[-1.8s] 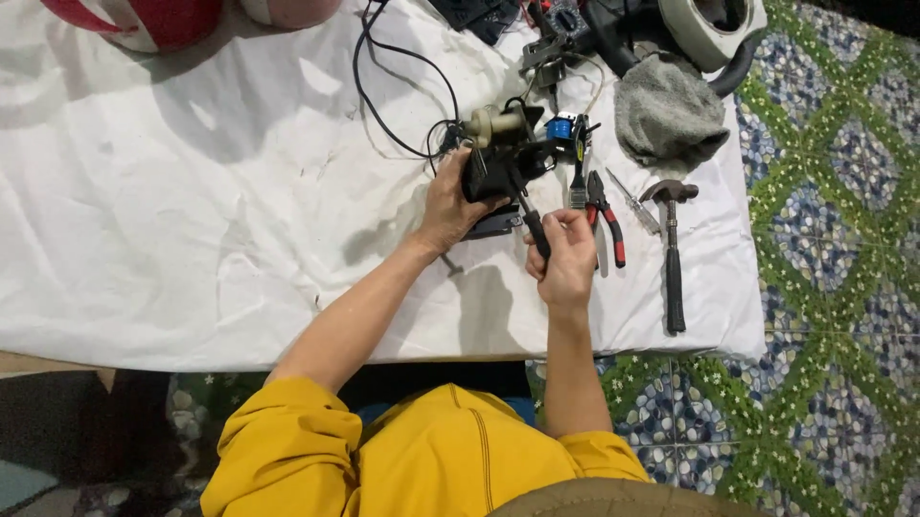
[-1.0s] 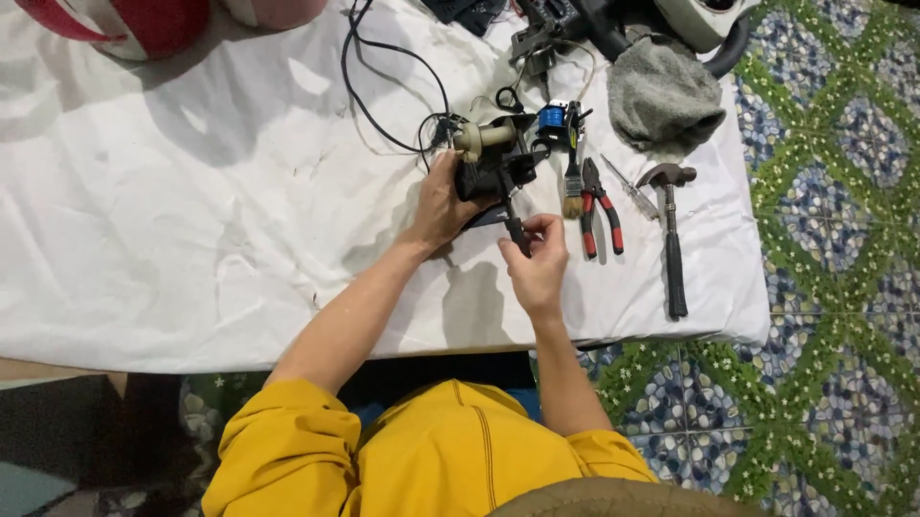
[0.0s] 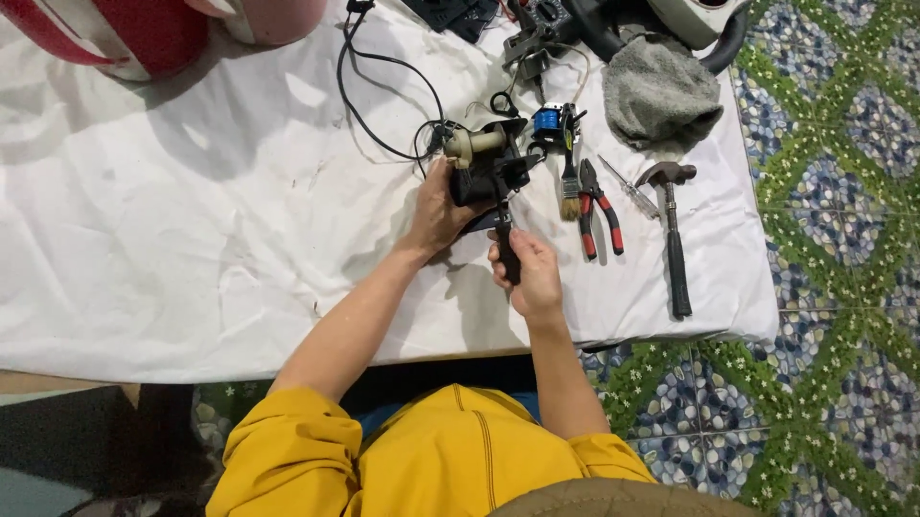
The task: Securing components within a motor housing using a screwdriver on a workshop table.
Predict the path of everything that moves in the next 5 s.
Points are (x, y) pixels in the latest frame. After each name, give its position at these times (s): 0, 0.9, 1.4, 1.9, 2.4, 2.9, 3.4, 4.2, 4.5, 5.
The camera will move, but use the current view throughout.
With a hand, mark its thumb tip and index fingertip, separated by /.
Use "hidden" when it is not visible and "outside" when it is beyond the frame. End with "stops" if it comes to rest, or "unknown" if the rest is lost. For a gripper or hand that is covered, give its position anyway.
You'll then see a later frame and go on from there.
black motor housing assembly: (482, 172) (482, 172) (482, 174) (483, 176) (482, 139) stops
black-handled screwdriver: (505, 230) (505, 224) (507, 225) (522, 244) (517, 229) stops
left hand: (497, 202)/(468, 166) (494, 202)/(467, 165) (496, 202)/(468, 168) (480, 213)/(461, 158) (480, 161)/(456, 116) (479, 160)/(454, 114) (481, 161)/(453, 114) (483, 163)/(455, 115) stops
right hand: (513, 230)/(494, 234) (507, 235)/(509, 238) (515, 234)/(505, 237) (520, 251)/(528, 238) (518, 238)/(524, 223) (516, 235)/(522, 221) (515, 235)/(523, 220) (516, 234)/(521, 220) (513, 232)/(520, 222) (513, 236)/(520, 228)

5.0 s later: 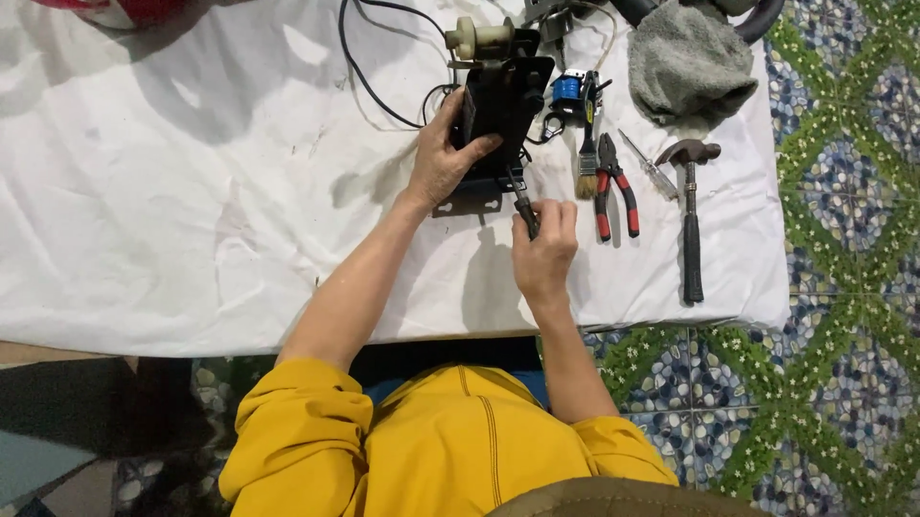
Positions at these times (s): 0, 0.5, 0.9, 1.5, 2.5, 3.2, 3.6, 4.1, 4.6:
black motor housing assembly: (499, 111) (499, 113) (499, 117) (499, 119) (486, 75) (483, 59) (482, 49) stops
black-handled screwdriver: (523, 204) (524, 205) (526, 202) (523, 203) (524, 133) (521, 143) (507, 125) (492, 135) (490, 139)
left hand: (497, 136)/(474, 86) (499, 138)/(479, 89) (500, 138)/(482, 94) (507, 143)/(482, 88) (488, 96)/(466, 48) (475, 71)/(466, 31) (472, 63)/(460, 25) stops
right hand: (524, 215)/(532, 207) (536, 197)/(538, 206) (521, 208)/(533, 196) (515, 209)/(532, 202) (523, 141)/(522, 135) (508, 155)/(518, 132) (506, 131)/(499, 106) (492, 145)/(488, 127) (483, 148)/(485, 129)

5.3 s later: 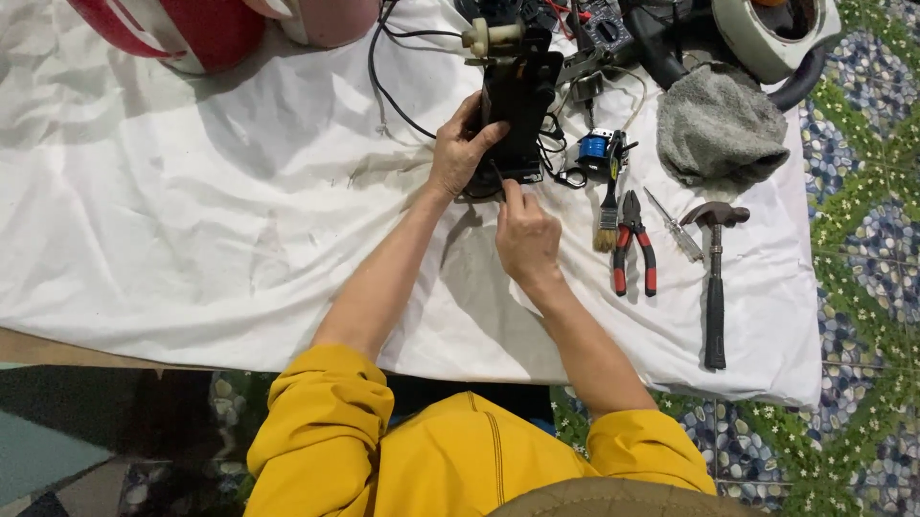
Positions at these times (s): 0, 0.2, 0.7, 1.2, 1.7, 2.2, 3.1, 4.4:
black-handled screwdriver: (503, 188) (503, 195) (501, 192) (502, 193) (504, 202) stops
right hand: (503, 203)/(507, 184) (498, 203)/(506, 187) (495, 197)/(497, 199) (497, 196)/(498, 194) (502, 210)/(515, 203) (503, 197)/(494, 204) (488, 205)/(508, 197) (495, 217)/(506, 196)

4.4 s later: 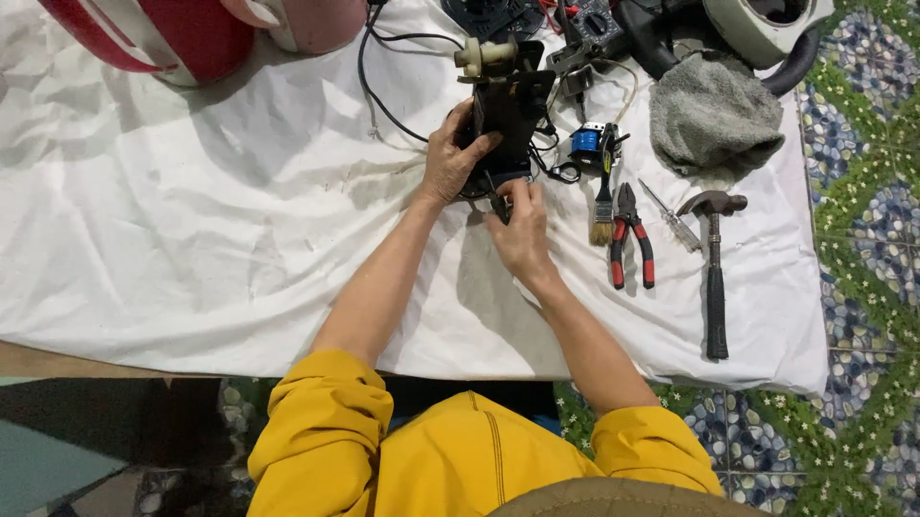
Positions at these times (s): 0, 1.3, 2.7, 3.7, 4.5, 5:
black motor housing assembly: (507, 121) (502, 114) (494, 98) (495, 100) (501, 104) (504, 108)
black-handled screwdriver: (497, 201) (538, 189) (539, 185) (537, 185) (534, 184) (530, 187)
left hand: (494, 134)/(485, 100) (494, 127)/(487, 98) (484, 110)/(483, 89) (486, 111)/(484, 88) (493, 114)/(483, 86) (499, 123)/(485, 92)
right hand: (490, 215)/(501, 194) (533, 197)/(537, 186) (534, 194)/(543, 176) (536, 193)/(540, 177) (530, 193)/(538, 176) (515, 199)/(535, 180)

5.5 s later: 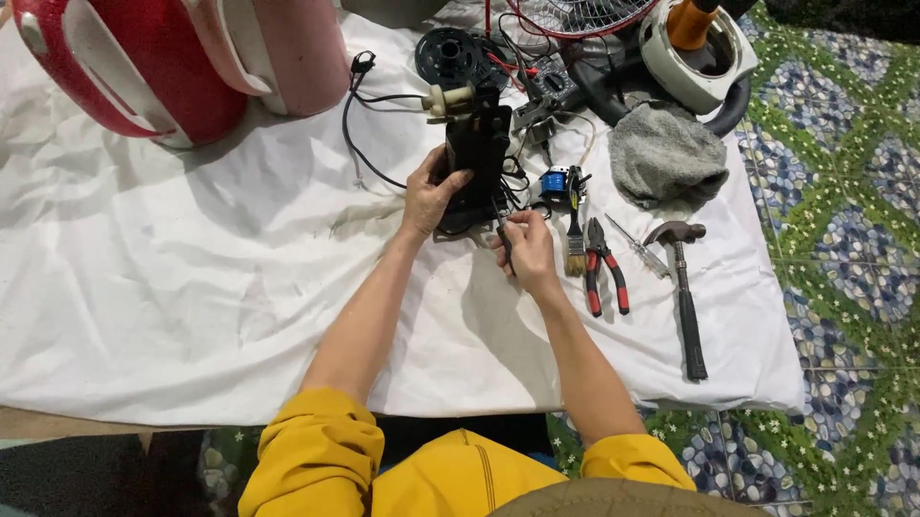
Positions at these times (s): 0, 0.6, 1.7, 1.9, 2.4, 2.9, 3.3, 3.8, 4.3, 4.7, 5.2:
black-handled screwdriver: (503, 233) (502, 229) (501, 230) (504, 233) (501, 226) (501, 230) (502, 229) (504, 231) (490, 232) stops
right hand: (509, 223)/(512, 218) (507, 231)/(509, 221) (501, 234)/(509, 223) (493, 234)/(504, 224) (496, 229)/(501, 223) (504, 229)/(502, 222) (502, 234)/(501, 224) (500, 240)/(504, 227) (488, 244)/(491, 221) (482, 241)/(483, 223) (479, 240)/(481, 222)

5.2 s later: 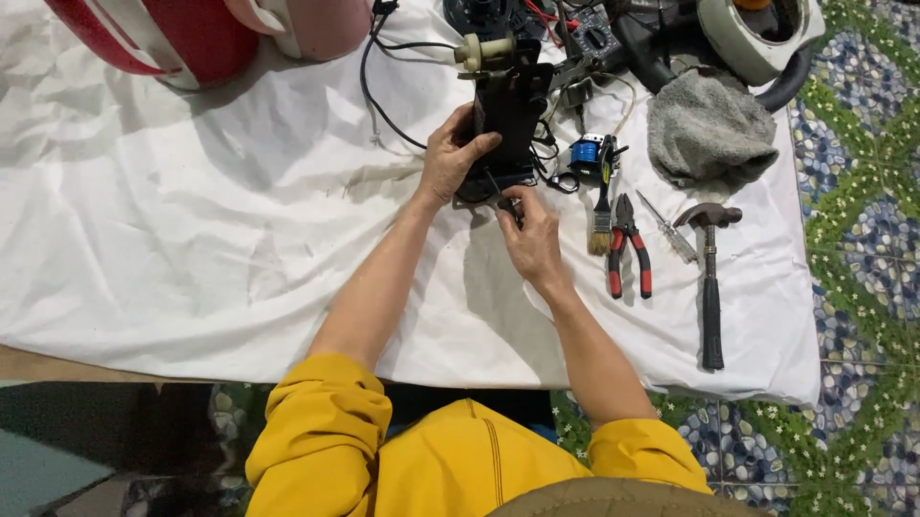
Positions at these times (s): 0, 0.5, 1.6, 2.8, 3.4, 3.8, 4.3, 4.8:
black motor housing assembly: (507, 118) (508, 121) (507, 135) (507, 145) stops
black-handled screwdriver: (506, 203) (504, 202) (499, 211) (499, 211) (504, 211) (504, 211) (497, 209) (497, 226)
left hand: (502, 135)/(489, 104) (503, 136)/(490, 106) (504, 147)/(490, 113) (508, 157)/(494, 123) stops
right hand: (502, 209)/(505, 190) (502, 209)/(503, 192) (484, 222)/(502, 201) (498, 223)/(504, 201) (503, 222)/(508, 200) (502, 219)/(507, 203) (484, 213)/(497, 201) (502, 211)/(500, 203)

